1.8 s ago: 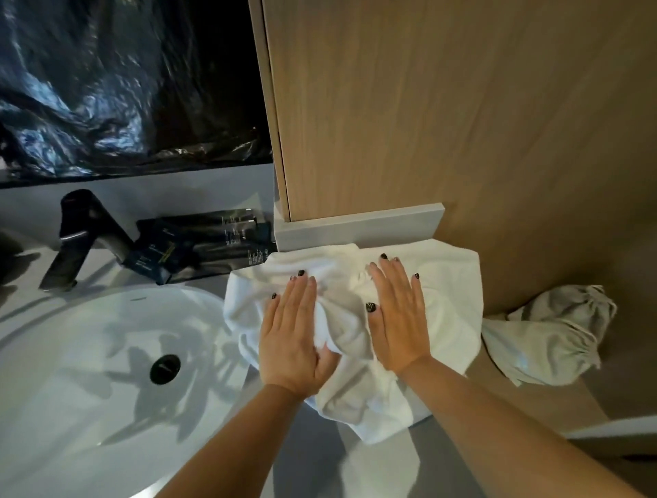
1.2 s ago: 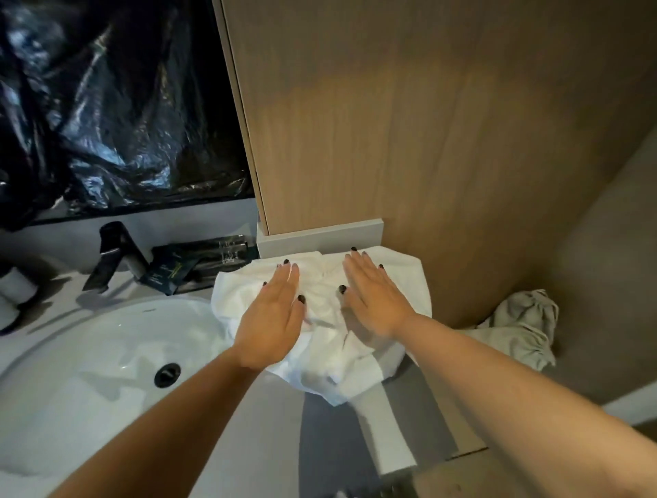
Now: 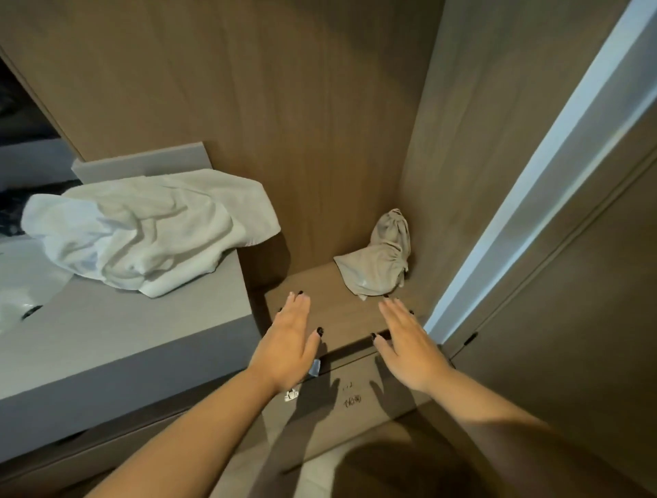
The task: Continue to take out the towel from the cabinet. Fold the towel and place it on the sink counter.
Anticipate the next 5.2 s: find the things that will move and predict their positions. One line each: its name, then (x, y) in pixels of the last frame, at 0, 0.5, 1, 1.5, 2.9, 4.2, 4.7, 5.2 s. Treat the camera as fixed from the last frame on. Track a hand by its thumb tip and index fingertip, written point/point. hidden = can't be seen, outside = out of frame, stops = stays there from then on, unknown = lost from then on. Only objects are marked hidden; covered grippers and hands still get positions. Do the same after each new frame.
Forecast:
white towel: hidden hidden hidden hidden (317, 388) (335, 386) (339, 374) (342, 384)
left hand: (318, 326)/(305, 289) (341, 385)/(327, 358) (330, 402)/(318, 382) (315, 372)/(301, 362) (334, 383)/(336, 382) (344, 394)/(341, 378) (325, 374)/(323, 365) (335, 370)/(339, 367)
right hand: (374, 331)/(379, 296) (373, 377)/(373, 349) (351, 387)/(353, 369) (334, 368)/(335, 352) (341, 382)/(338, 354) (353, 386)/(358, 381) (362, 379)/(350, 361) (340, 385)/(342, 363)

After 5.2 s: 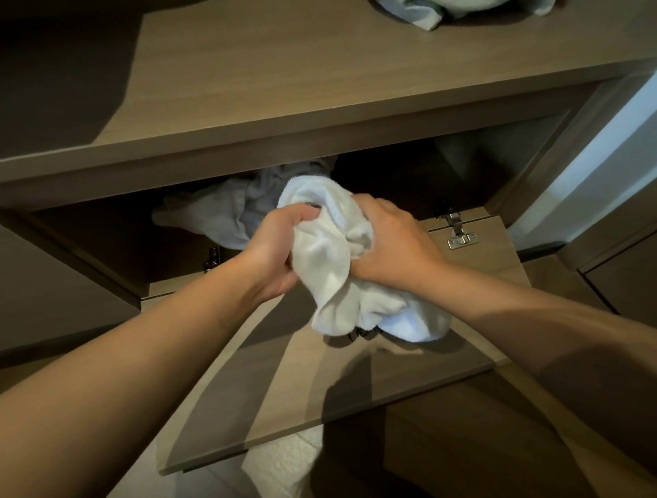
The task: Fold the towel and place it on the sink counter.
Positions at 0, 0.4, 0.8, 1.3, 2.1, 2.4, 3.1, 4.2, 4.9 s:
white towel: (339, 262) (387, 260) (380, 258) (379, 279) (403, 338) (449, 330) (489, 321) (489, 275) hidden
white towel: (226, 211) (261, 202) (265, 203) (265, 220) (297, 287) (324, 296) (367, 303) (347, 252) hidden
left hand: (320, 217)/(336, 220) (270, 234)/(263, 249) (287, 240)/(272, 236) (248, 213)/(249, 210) (290, 261)/(292, 221) (323, 262)/(353, 206) (351, 262)/(348, 255) (301, 229)/(293, 238) unknown
right hand: (330, 258)/(342, 203) (398, 268)/(381, 220) (405, 265)/(379, 222) (403, 287)/(376, 253) (421, 326)/(382, 305) (455, 316)/(418, 293) (434, 300)/(401, 212) (465, 240)/(468, 212) unknown

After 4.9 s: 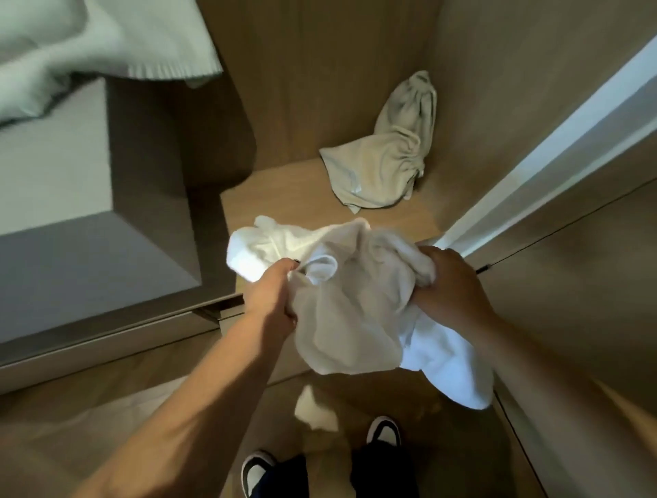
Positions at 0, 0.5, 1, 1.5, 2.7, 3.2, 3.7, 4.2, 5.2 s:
white towel: (426, 318) (470, 306) outside outside hidden hidden outside outside outside
white towel: (328, 298) (282, 240) outside hidden outside stops
left hand: (300, 270)/(299, 270) (213, 141)/(198, 136) unknown
right hand: (404, 286)/(407, 262) (416, 187)/(429, 190) unknown

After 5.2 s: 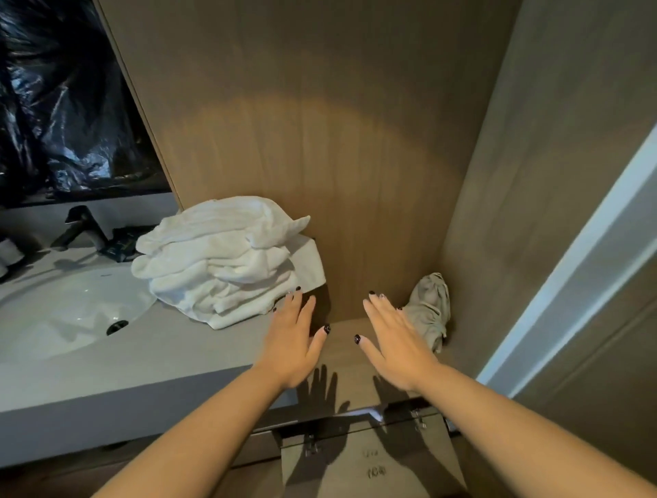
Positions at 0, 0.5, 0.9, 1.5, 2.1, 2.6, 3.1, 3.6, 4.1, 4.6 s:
white towel: (364, 414) (364, 414) (364, 414) (364, 414) (364, 414) (354, 425) (369, 463) (362, 479) (345, 497) outside
left hand: (324, 324)/(310, 291) (345, 396)/(335, 363) (360, 439)/(350, 410) (367, 458)/(359, 435) (360, 431)/(361, 405) (357, 425)/(358, 405) (370, 441)/(370, 442) (310, 463)/(302, 454) (292, 494)/outside (298, 496)/outside
right hand: (360, 333)/(367, 296) (387, 402)/(395, 368) (389, 447)/(396, 417) (388, 449)/(393, 427) (384, 441)/(389, 421) (390, 450)/(393, 425) (373, 460)/(387, 420) (358, 459)/(353, 437) (340, 489)/(323, 469) (340, 494)/(340, 480)

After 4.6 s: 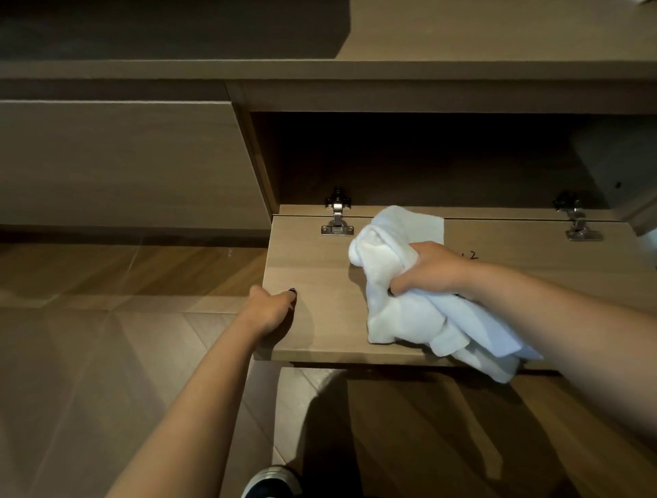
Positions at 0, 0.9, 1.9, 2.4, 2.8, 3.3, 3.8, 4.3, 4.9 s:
white towel: (421, 293) (425, 166) (485, 156) (467, 200) (475, 164) (543, 137) (634, 74) hidden hidden
wooden drop-down cabinet door: (457, 293) (443, 257) (480, 201) (485, 179) (486, 173) (467, 180) (467, 180) (467, 180) hidden
left hand: (293, 289)/(268, 294) (281, 303)/(282, 236) (294, 159)/(271, 43) (302, 132)/(269, 55) (304, 118)/(267, 53) (415, 116)/(428, 40) (445, 124)/(444, 55) outside unknown
right hand: (386, 293)/(388, 274) (418, 267)/(416, 212) (413, 241)/(435, 84) (416, 253)/(412, 146) (418, 201)/(451, 56) (475, 181)/(555, 29) (493, 185)/(566, 38) unknown

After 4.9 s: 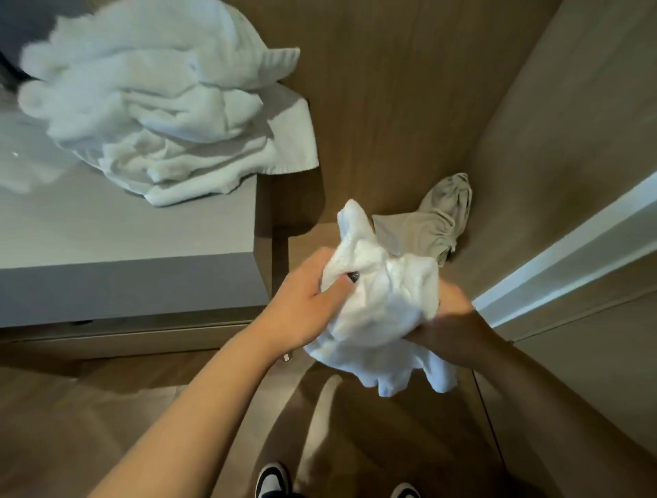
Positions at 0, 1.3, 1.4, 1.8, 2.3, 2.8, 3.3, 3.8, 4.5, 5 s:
white towel: (378, 308) (109, 16) (125, 39) (157, 70) (149, 78) (84, 64) outside outside outside outside
left hand: (350, 273)/(359, 264) outside outside (91, 23)/outside (95, 38)/(100, 17) (32, 57)/outside outside outside outside outside
right hand: (387, 322)/(388, 301) outside outside (138, 57)/(149, 29) (152, 64)/(161, 37) (106, 85)/(88, 35) outside outside outside outside

